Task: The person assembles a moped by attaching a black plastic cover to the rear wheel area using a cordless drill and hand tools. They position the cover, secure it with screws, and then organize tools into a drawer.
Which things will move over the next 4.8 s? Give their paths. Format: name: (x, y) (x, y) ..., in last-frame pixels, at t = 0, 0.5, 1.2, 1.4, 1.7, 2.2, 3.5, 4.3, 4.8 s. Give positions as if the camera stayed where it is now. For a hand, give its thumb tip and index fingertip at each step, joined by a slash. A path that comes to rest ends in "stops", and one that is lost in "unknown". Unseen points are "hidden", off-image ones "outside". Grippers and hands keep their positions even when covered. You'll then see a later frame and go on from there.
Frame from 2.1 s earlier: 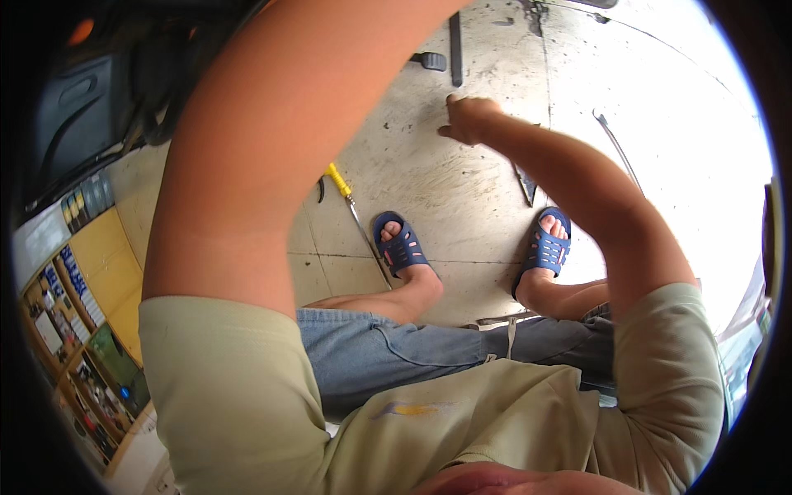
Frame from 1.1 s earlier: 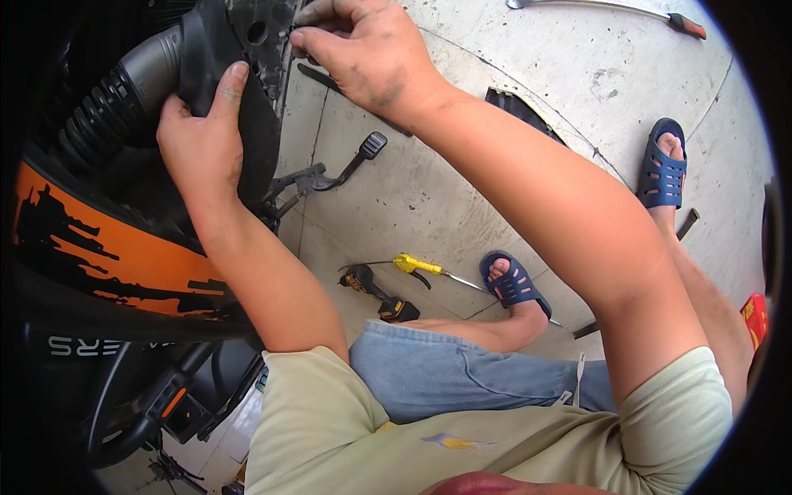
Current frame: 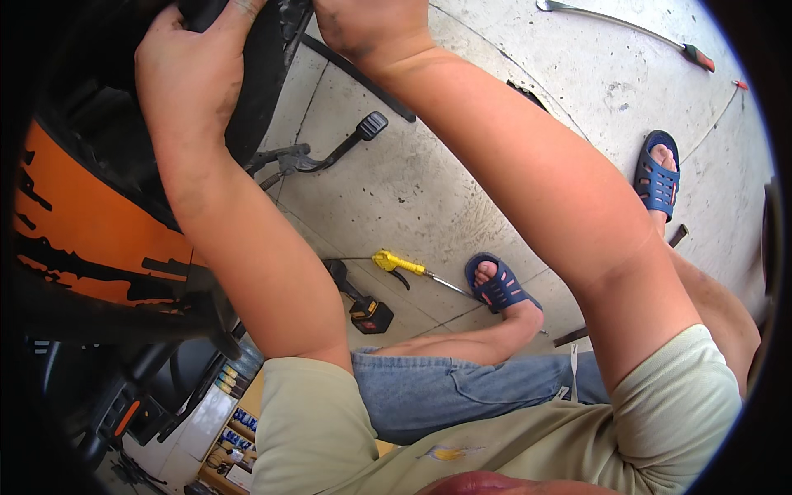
yellow and black cordless drill: (359, 301) (359, 301) (359, 301) (359, 301) (359, 301) (359, 301) (351, 240) (550, 110) (520, 88)
left hand: outside outside outside outside outside outside (389, 275)/(375, 260) (323, 55)/(350, 40) (243, 33)/(186, 25)
right hand: outside outside outside outside outside outside (403, 303)/(383, 250) (512, 159)/(509, 126) (482, 142)/(473, 102)

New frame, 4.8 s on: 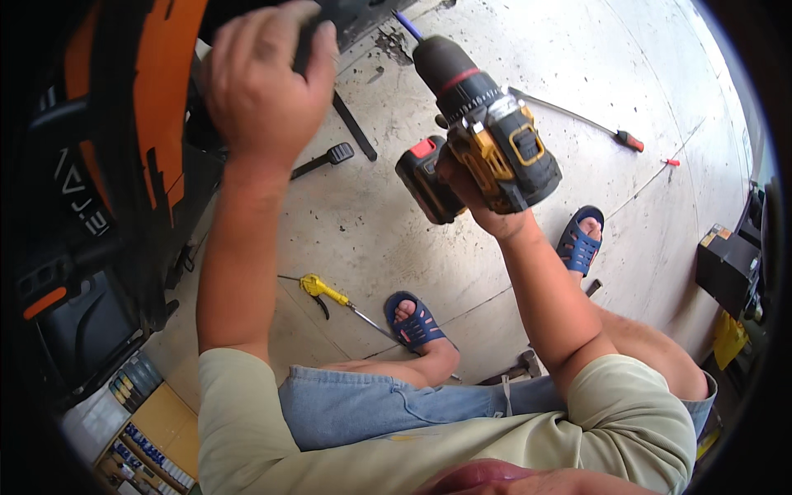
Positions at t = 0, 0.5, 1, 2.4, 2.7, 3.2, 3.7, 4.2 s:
yellow and black cordless drill: (480, 136) (453, 95) (464, 100) (458, 91) (453, 91) (451, 90) (440, 84) (630, 47)
left hand: (337, 26)/outside (343, 12)/outside (353, 4)/outside (352, 7)/outside (349, 14)/outside (343, 18)/(277, 2) (340, 19)/(278, 5) (303, 40)/(273, 23)
right hand: (442, 171)/(444, 141) (421, 131)/(418, 111) (429, 136)/(428, 114) (415, 131)/(417, 107) (410, 132)/(412, 108) (411, 128)/(412, 104) (409, 126)/(408, 97) (612, 27)/(616, 24)

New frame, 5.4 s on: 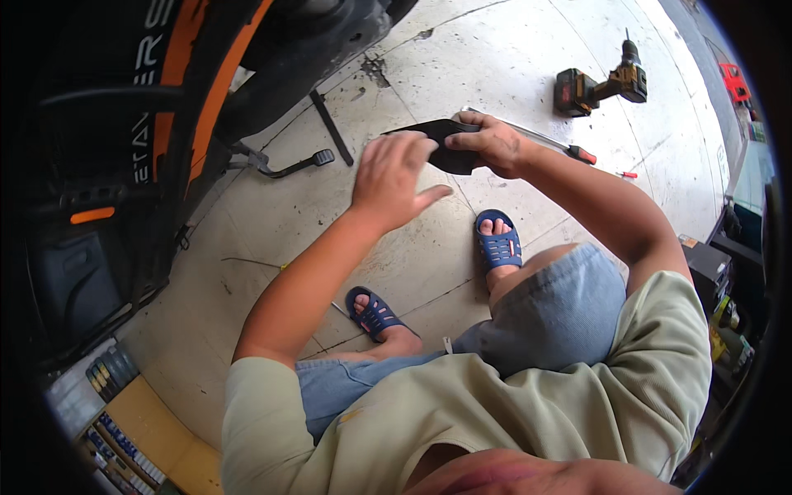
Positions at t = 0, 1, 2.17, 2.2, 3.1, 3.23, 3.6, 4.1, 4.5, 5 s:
triangular black plastic cover: (442, 142) (342, 56) (338, 51) (336, 50) (354, 33) stops
left hand: (441, 184)/(424, 145) (311, 91)/(322, 93) (296, 100)/(306, 101) (299, 101)/(307, 103) (308, 94)/(267, 61) (307, 95)/(267, 62) (304, 99)/(272, 57) (303, 98)/(274, 54) (300, 96)/(270, 54) (300, 101)/(267, 61)
right hand: (448, 145)/(442, 141) (371, 19)/(381, 28) (338, 60)/(368, 17) (338, 60)/(366, 16) (362, 98)/(373, 73) (377, 176)/(377, 165) (349, 128)/(347, 121) (351, 122)/(348, 113) (360, 108)/(364, 99) outside

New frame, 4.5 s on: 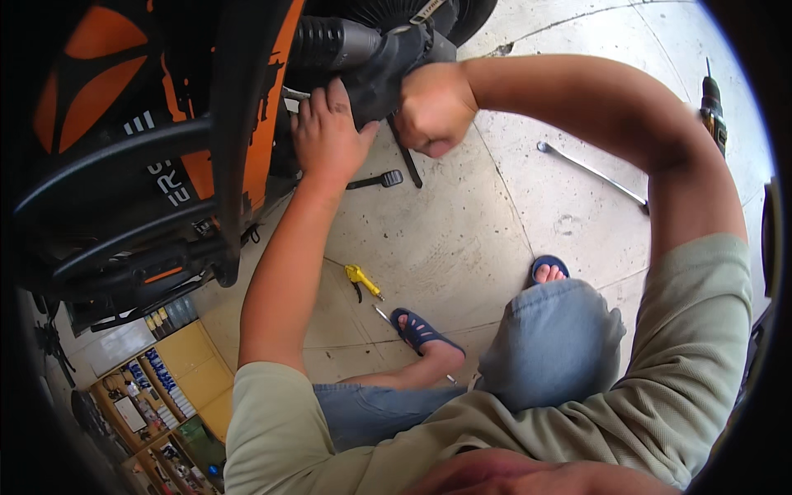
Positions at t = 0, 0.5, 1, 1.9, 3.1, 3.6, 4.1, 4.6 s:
triangular black plastic cover: (427, 52) (427, 52) (423, 66) (410, 77) hidden hidden hidden hidden
yellow air blow gun: (361, 280) (361, 280) (361, 280) (361, 280) (361, 277) (363, 284) (408, 350) (370, 311)
tire lever with red handle: (603, 177) (603, 177) (603, 177) (603, 177) (606, 177) (482, 141) (417, 150) (467, 153)
flat black pry bar: (407, 158) (407, 158) (407, 158) (407, 158) (407, 158) (407, 158) (403, 170) (458, 172)
long thin steel rod: (385, 317) (385, 317) (385, 317) (385, 317) (385, 317) (385, 317) (387, 315) (364, 286)
left hand: (370, 122)/(335, 78) (371, 127)/(333, 84) (366, 132)/(325, 85) (360, 133)/(330, 84) (378, 301)/(370, 295) (364, 268)/(346, 272) (402, 325)/(399, 329) (372, 289)/(373, 286)
right hand: (430, 149)/(435, 139) (483, 17)/(482, 1) (456, 44)/(454, 44) (376, 129)/(373, 115) (631, 203)/(634, 183) (524, 155)/(526, 146) (420, 146)/(431, 137) (508, 183)/(510, 180)

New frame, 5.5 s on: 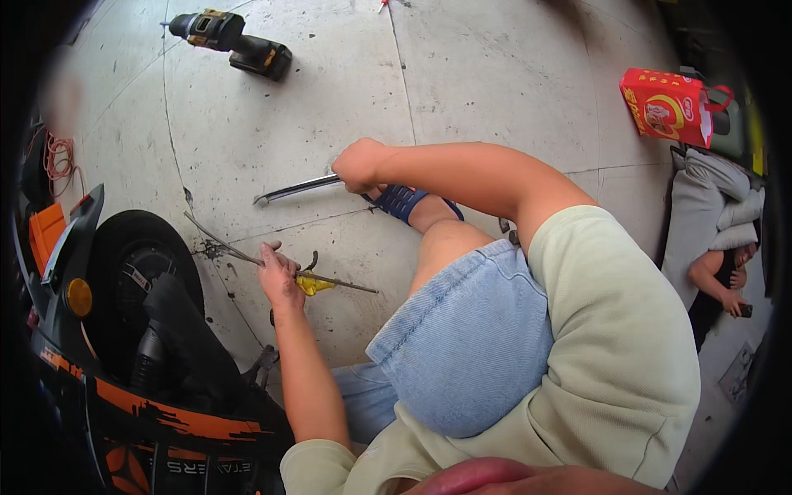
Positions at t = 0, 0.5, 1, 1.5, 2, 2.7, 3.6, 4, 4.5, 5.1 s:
yellow air blow gun: (312, 283) (375, 160) (334, 195) (311, 203) (280, 186) hidden hidden hidden hidden hidden
tire lever with red handle: (316, 184) (325, 191) (299, 191) (279, 199) (246, 172) (159, 36) hidden hidden hidden hidden
flat black pry bar: (303, 188) (260, 169) (278, 201) (274, 213) (221, 179) (165, 7) hidden hidden hidden hidden
long thin steel rod: (303, 273) (282, 170) (246, 215) (255, 232) (222, 203) (192, 95) hidden hidden hidden hidden
small sledge hammer: (507, 228) (507, 228) (507, 228) (520, 241) (476, 92) (441, 52) hidden hidden hidden hidden
dark steel chisel: hidden (484, 115) (476, 165) (523, 236) (489, 73) (438, 34) hidden hidden hidden hidden
left hand: (263, 243)/(278, 242) (227, 155)/(246, 179) (261, 177)/(257, 166) (273, 187)/(272, 178) (245, 167)/(246, 159) (208, 31)/(202, 54) unknown
right hand: (359, 182)/(361, 181) (469, 129)/(472, 122) (483, 189)/(488, 180) (507, 255)/(518, 253) (463, 97)/(470, 99) (442, 65)/(454, 67) (752, 170)/(751, 182) unknown

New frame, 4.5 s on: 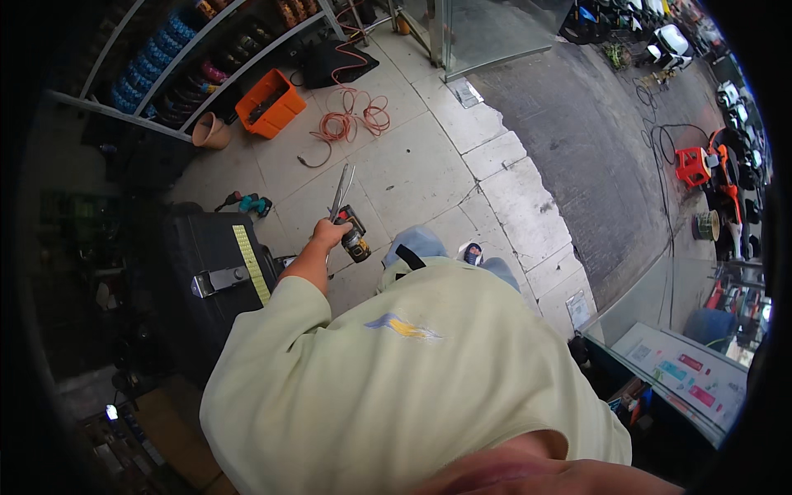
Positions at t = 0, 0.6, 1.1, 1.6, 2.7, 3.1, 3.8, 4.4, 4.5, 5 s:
yellow and black cordless drill: (353, 235) (370, 289) (365, 240) hidden (107, 145) (113, 136) stops
yellow air blow gun: hidden hidden hidden hidden hidden (109, 153) (108, 180) (109, 204) stops
tire lever with red handle: (339, 200) (345, 277) (342, 249) (264, 213) (101, 157) (107, 148) (107, 158) (103, 208) stops
flat black pry bar: hidden hidden hidden hidden (92, 152) hidden hidden (99, 208) stops
long thin steel rod: (346, 192) (347, 270) (340, 242) (263, 209) (100, 156) (105, 146) (106, 156) (100, 209) stops
small sledge hammer: hidden (463, 99) (352, 64) (259, 72) (185, 123) (163, 143) (142, 140) (127, 141) (128, 141) (139, 150)
dark steel chisel: hidden (486, 99) (362, 61) (264, 68) (201, 118) (179, 139) (158, 131) (137, 131) (138, 132) (148, 146)
left hand: (349, 227)/(339, 227) (365, 288)/(367, 297) (361, 234)/(367, 244) (275, 195)/(279, 203) (96, 147)/(98, 151) (101, 136)/(105, 139) (99, 148)/(104, 151) (98, 205)/(100, 207) stops
right hand: (551, 355)/(548, 360) (492, 121)/(497, 124) (374, 69)/(377, 68) (274, 70)/(275, 67) (192, 104)/(195, 104) (179, 144)/(180, 146) (155, 144)/(158, 146) (135, 140)/(135, 141) (136, 140)/(136, 141) (145, 148)/(144, 149)

